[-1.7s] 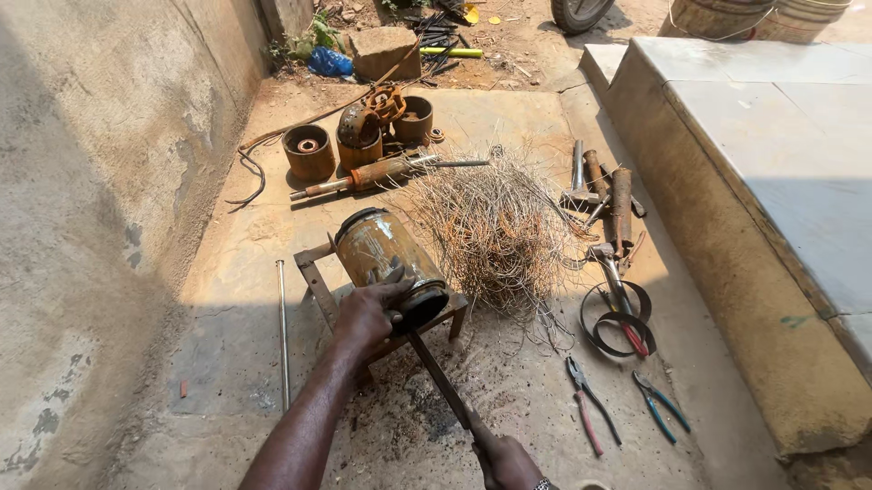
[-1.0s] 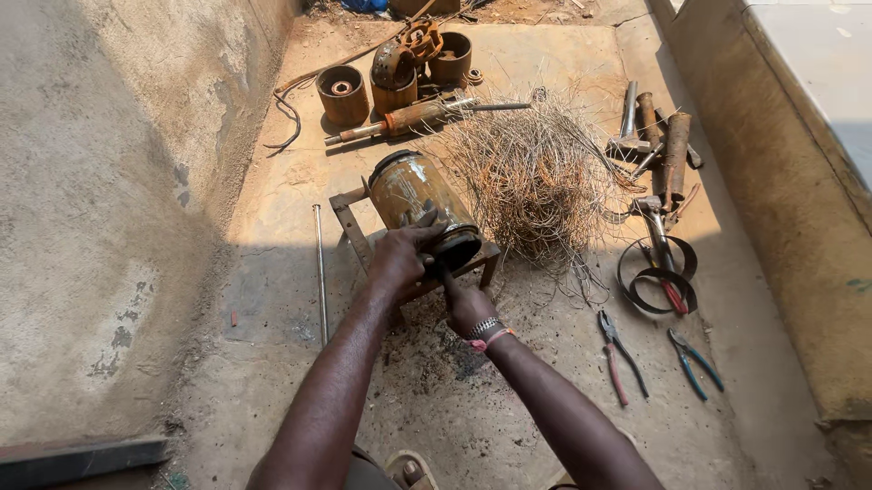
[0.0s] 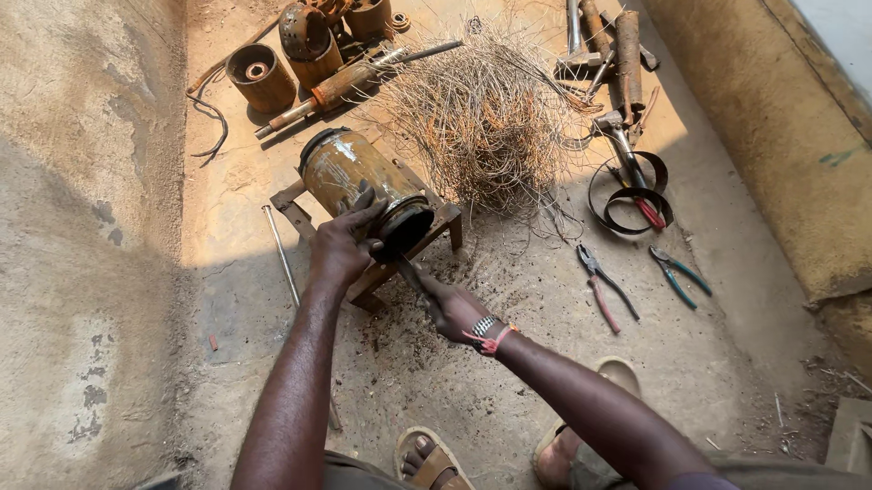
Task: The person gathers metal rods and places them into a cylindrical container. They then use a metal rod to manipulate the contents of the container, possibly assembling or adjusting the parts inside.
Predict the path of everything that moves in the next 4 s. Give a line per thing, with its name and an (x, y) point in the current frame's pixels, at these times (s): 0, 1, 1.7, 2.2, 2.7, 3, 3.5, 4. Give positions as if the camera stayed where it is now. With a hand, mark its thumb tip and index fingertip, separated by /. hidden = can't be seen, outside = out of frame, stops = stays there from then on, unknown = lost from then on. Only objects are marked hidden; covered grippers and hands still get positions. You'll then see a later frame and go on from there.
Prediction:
yellow-brown cylindrical motor housing: (364, 189) (379, 203) (371, 192) stops
long flat metal blade: (407, 269) (440, 277) (425, 248) (439, 267) (444, 268) (422, 237) (423, 242) (471, 284)
left hand: (380, 247)/(387, 204) (323, 134)/(325, 157) (394, 182)/(391, 163) (403, 193)/(393, 169) (398, 196)/(392, 172) stops
right hand: (433, 299)/(415, 264) (471, 307)/(447, 273) (458, 277)/(433, 251) (472, 307)/(451, 274) (490, 310)/(462, 282) (450, 266)/(427, 238) (442, 264)/(425, 239) (534, 348)/(516, 312)

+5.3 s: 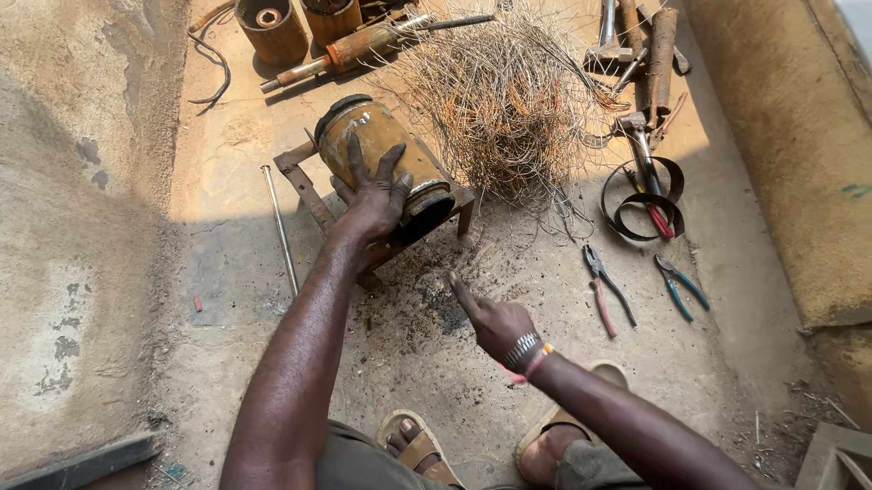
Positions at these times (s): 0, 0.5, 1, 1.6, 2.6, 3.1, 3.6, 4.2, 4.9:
long flat metal blade: (439, 259) (438, 263) (430, 250) (445, 273) (474, 278) (425, 248) (444, 262) (426, 235) (421, 230)
left hand: (407, 177)/(401, 144) (404, 180)/(396, 144) (405, 179)/(397, 144) (405, 177)/(395, 141) (405, 170)/(395, 137) (407, 178)/(395, 142) (407, 176)/(394, 144) (409, 168)/(375, 127) (409, 166)/(376, 121)
right hand: (479, 306)/(450, 272) (463, 307)/(455, 274) (454, 282)/(438, 250) (471, 320)/(460, 283) (531, 354)/(518, 315) (445, 277)/(434, 243) (470, 302)/(456, 268) (450, 271)/(428, 231) (446, 267)/(428, 235)

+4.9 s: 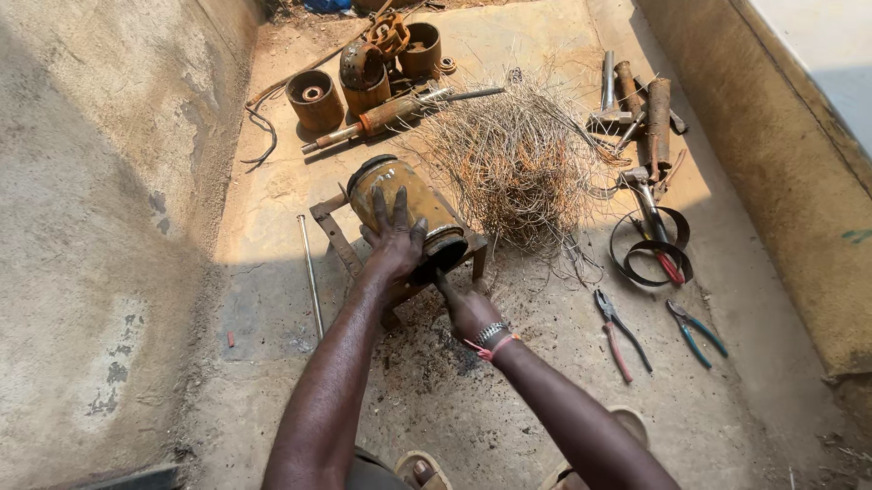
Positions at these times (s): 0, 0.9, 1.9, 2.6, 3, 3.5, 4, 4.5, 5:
long flat metal blade: (439, 275) (440, 270) (453, 299) (437, 278) (490, 358) (468, 334) (438, 305) (443, 306) (433, 285)
right hand: (462, 310)/(445, 279) (470, 300)/(442, 270) (474, 337)/(462, 307) (456, 318)/(442, 286) (575, 446)/(555, 397) (519, 411)/(509, 367) (463, 344)/(453, 312) (482, 354)/(461, 312) (457, 327)/(446, 290)

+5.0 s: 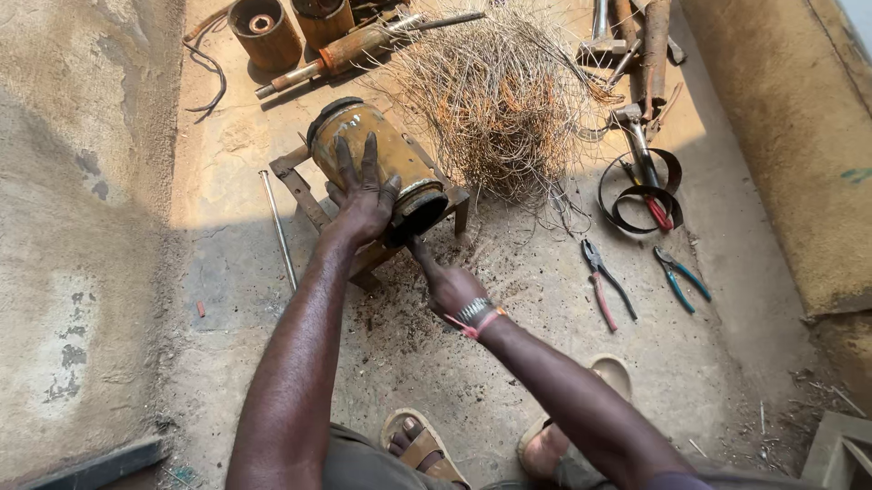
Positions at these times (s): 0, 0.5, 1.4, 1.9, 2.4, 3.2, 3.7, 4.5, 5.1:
long flat metal blade: (413, 241) (415, 235) (412, 232) (427, 245) (425, 255) (413, 245) (438, 272) (437, 241) (462, 259)
left hand: (399, 181)/(367, 134) (399, 178)/(370, 130) (403, 172)/(371, 125) (408, 175)/(375, 127) (405, 175)/(375, 127) (399, 157)/(368, 114) (382, 97)/(352, 122) (416, 194)/(414, 159) (417, 250)/(408, 159)
right hand: (440, 284)/(426, 246) (423, 275)/(415, 256) (428, 258)/(415, 229) (452, 276)/(431, 235) (446, 292)/(437, 255) (440, 285)/(426, 246) (470, 321)/(463, 284) (468, 279)/(446, 245) (505, 303)/(475, 272)

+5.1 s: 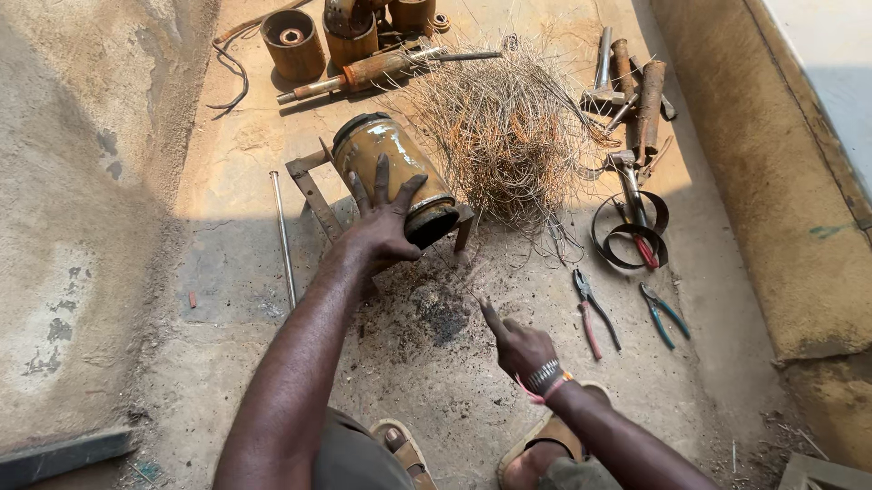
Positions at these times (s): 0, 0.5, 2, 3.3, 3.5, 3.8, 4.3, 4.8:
long flat metal blade: (461, 276) (444, 277) (430, 261) (425, 256) (457, 300) (421, 244) stops
left hand: (420, 262)/(420, 176) (427, 231)/(413, 180) (418, 205)/(418, 179) stops
right hand: (498, 324)/(473, 290) (471, 325)/(462, 290) (452, 288)/(441, 256) (452, 291)/(436, 267) (509, 358)/(482, 329) (431, 264)/(423, 244) (424, 257)/(418, 241) (424, 259)/(414, 240)

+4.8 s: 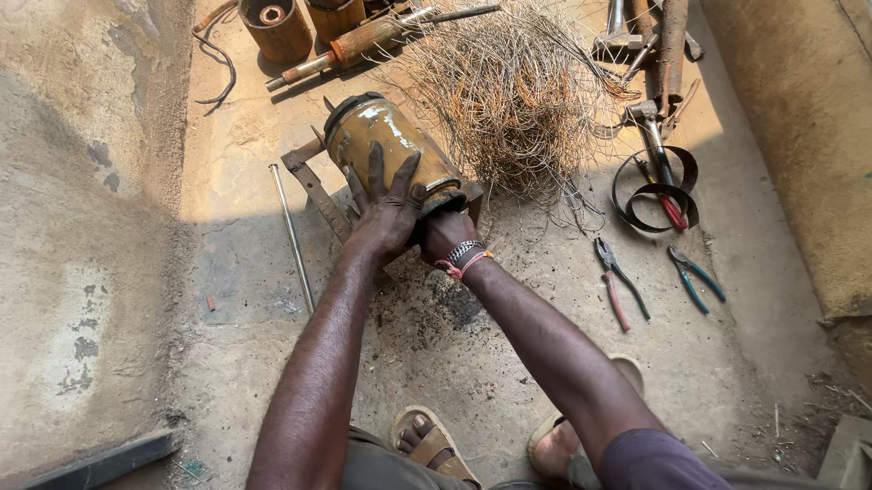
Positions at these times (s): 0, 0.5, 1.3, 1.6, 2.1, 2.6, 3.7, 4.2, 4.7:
long flat metal blade: (433, 225) (431, 226) (480, 286) (432, 219) (435, 220) (438, 222) (424, 224) (504, 287) (443, 262)
right hand: (435, 239)/(423, 221) (452, 251)/(435, 226) (536, 346)/(511, 316) (444, 243)/(426, 217) (439, 241)/(428, 215) (440, 233)/(430, 224) (449, 249)/(435, 230) (579, 388)/(564, 343) (472, 297)/(458, 266)

